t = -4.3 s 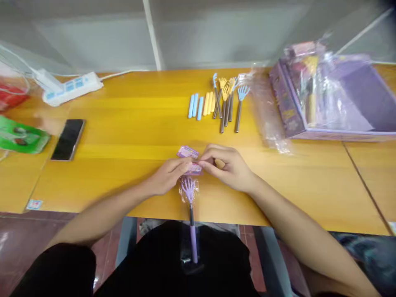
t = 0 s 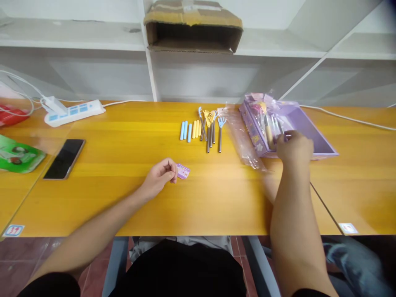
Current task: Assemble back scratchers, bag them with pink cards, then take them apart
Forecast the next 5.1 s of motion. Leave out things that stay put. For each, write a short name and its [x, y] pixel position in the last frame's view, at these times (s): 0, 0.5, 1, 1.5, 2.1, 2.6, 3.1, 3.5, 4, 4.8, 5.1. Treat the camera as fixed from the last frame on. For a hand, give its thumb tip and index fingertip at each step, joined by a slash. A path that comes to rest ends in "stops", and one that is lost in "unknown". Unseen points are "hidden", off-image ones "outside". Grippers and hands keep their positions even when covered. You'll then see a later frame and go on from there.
purple back scratcher in clear bag with pink card: [280, 126] [279, 122] [279, 111] [278, 125] stops
light blue handle sleeve: [183, 130] [183, 130] [183, 130] [181, 133] [177, 159] [178, 166] [179, 168] [179, 168] [179, 170] [183, 174] [185, 175]
telescopic metal rod with blue claw: [220, 134] [220, 134] [220, 134] [221, 135] [228, 155] [221, 160] [218, 161] [219, 161] [221, 163] [221, 167] [220, 168]
left hand: [176, 174]/[173, 174] [177, 172]/[173, 170] [173, 136]/[172, 136] [176, 139]/[175, 138] [171, 160]/[172, 164] [173, 169]/[175, 165] [173, 172]/[175, 167] [173, 172]/[176, 168] [175, 173]/[179, 170] [179, 177]/[183, 176] [180, 180]/[182, 178]
right hand: [283, 135]/[282, 134] [283, 126]/[286, 122] [267, 114]/[266, 120] [217, 133]/[222, 136] [218, 147]/[216, 152] [220, 152]/[214, 158] [219, 153]/[214, 160] [218, 152]/[212, 161] [220, 153]/[213, 162] [219, 156]/[210, 167] [223, 156]/[202, 165]

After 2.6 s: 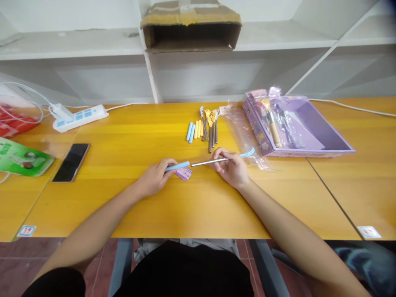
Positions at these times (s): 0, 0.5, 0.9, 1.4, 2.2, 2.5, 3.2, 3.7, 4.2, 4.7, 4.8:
light blue handle sleeve: [179, 167] [179, 168] [179, 169] [180, 171] [184, 175] [186, 176] [188, 179] [190, 181] [191, 183] stops
telescopic metal rod with blue claw: [222, 160] [218, 161] [220, 161] [221, 163] [221, 167] [220, 169] [214, 173] [211, 176] [209, 178] stops
left hand: [174, 170]/[176, 166] [175, 172]/[177, 168] [174, 173]/[177, 168] [176, 174]/[180, 171] [180, 178]/[184, 176] [181, 180]/[183, 178] [183, 183]/[185, 181] [185, 185]/[186, 186] [187, 187]/[190, 186] [190, 188]/[190, 190] [190, 188]/[191, 190]
right hand: [221, 152]/[216, 158] [220, 153]/[216, 160] [219, 151]/[213, 160] [222, 153]/[215, 162] [219, 156]/[211, 167] [224, 156]/[203, 165] [216, 160]/[194, 169] [213, 163]/[190, 170] [208, 167]/[187, 175] [206, 168]/[183, 174] [205, 169]/[182, 173]

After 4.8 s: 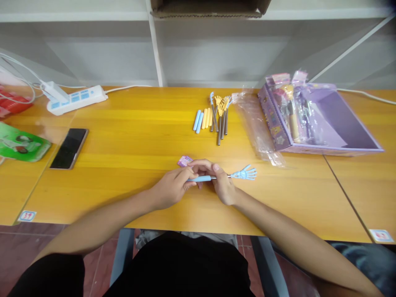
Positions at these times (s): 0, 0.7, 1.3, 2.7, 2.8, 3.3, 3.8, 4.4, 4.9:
light blue handle sleeve: [199, 179] [189, 168] [188, 171] hidden hidden hidden [130, 187] [161, 192] [184, 196]
telescopic metal rod with blue claw: [221, 177] [214, 165] [208, 169] [225, 186] [230, 192] [228, 197] [225, 189] [196, 196] [197, 196]
left hand: [196, 183]/[197, 184] [186, 171]/[188, 167] [186, 180]/[188, 167] [138, 190]/[151, 183] [134, 197]/[146, 189] [131, 198]/[143, 191] [126, 191]/[133, 182] [184, 201]/[187, 195] [184, 198]/[180, 201]
right hand: [215, 163]/[188, 166] [204, 175]/[191, 158] [224, 167]/[219, 164] [309, 188]/[296, 183] [323, 193]/[313, 189] [312, 202]/[308, 195] [312, 200]/[305, 190] [215, 200]/[206, 195] [214, 197]/[205, 191]

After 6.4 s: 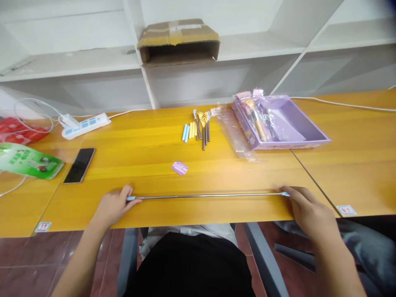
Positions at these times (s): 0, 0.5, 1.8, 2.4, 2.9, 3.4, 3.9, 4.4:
light blue handle sleeve: [131, 199] [129, 199] [180, 200] [181, 199] [146, 199] [125, 200] [126, 202] [156, 202]
telescopic metal rod with blue claw: [210, 196] [209, 196] [194, 197] [195, 197] [199, 192] [203, 192] [206, 193] [204, 195]
left hand: [139, 196]/[128, 197] [138, 198]/[128, 199] [186, 198]/[177, 198] [188, 199]/[176, 198] [152, 198]/[142, 197] [134, 199]/[125, 199] [135, 200]/[125, 201] [166, 201]/[157, 199]
right hand: [289, 195]/[281, 188] [289, 197]/[280, 188] [212, 196]/[201, 189] [212, 195]/[201, 189] [251, 188]/[243, 182] [274, 186]/[266, 182] [280, 186]/[272, 183] [250, 193]/[240, 186]

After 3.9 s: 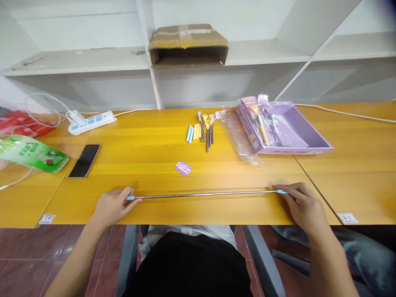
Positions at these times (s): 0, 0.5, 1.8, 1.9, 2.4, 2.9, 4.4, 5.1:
light blue handle sleeve: [130, 198] [159, 200] [166, 151] [165, 151] [170, 157] [173, 165] [207, 164] [199, 170]
telescopic metal rod with blue claw: [209, 194] [207, 196] [171, 138] [169, 138] [176, 143] [183, 148] [196, 152] [187, 164]
clear plastic bag: hidden hidden [236, 136] [236, 137] [237, 141] [224, 143] [147, 140] [161, 149]
left hand: [139, 197]/[129, 198] [169, 199]/[160, 197] [168, 153]/[165, 150] [167, 153]/[164, 152] [172, 158]/[169, 156] [182, 164]/[182, 165] [164, 148]/[161, 151] [174, 156]/[170, 154]
right hand: [282, 190]/[274, 187] [253, 196]/[243, 188] [245, 137]/[246, 138] [244, 141]/[246, 140] [246, 143]/[251, 142] [217, 144]/[216, 148] [203, 159]/[196, 162] [194, 168]/[189, 164]

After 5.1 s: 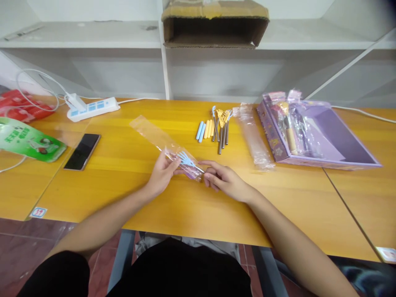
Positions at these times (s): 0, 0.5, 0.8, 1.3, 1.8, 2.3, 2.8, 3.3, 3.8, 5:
pink card: [192, 172] [192, 172] [192, 172] [192, 172] [192, 172] [192, 172] [192, 172] [192, 172] [192, 172] [201, 172]
light blue handle sleeve: [209, 176] [200, 162] [195, 169] [188, 171] [186, 168] [192, 176] [193, 178] [196, 183] [189, 212] [184, 253]
telescopic metal rod with blue claw: [195, 167] [175, 149] [173, 152] [176, 150] [173, 147] [178, 151] [177, 154] [183, 156] [183, 184] [187, 224]
clear plastic bag: [166, 147] [147, 138] [159, 141] [176, 152] [173, 150] [176, 150] [176, 153] [182, 155] [184, 187] [187, 220]
left hand: [182, 158]/[176, 154] [163, 139]/[162, 144] [176, 149]/[174, 152] [200, 183]/[199, 181] [197, 177]/[197, 174] [201, 191]/[199, 185] [201, 190]/[200, 186] [200, 195]/[201, 186] [178, 154]/[176, 159] [194, 175]/[188, 183]
right hand: [204, 174]/[197, 167] [211, 172]/[202, 164] [205, 185]/[201, 175] [193, 193]/[193, 178] [204, 189]/[203, 188] [201, 184]/[204, 185] [202, 183]/[204, 180] [203, 189]/[205, 188] [197, 205]/[202, 204] [204, 172]/[204, 169]

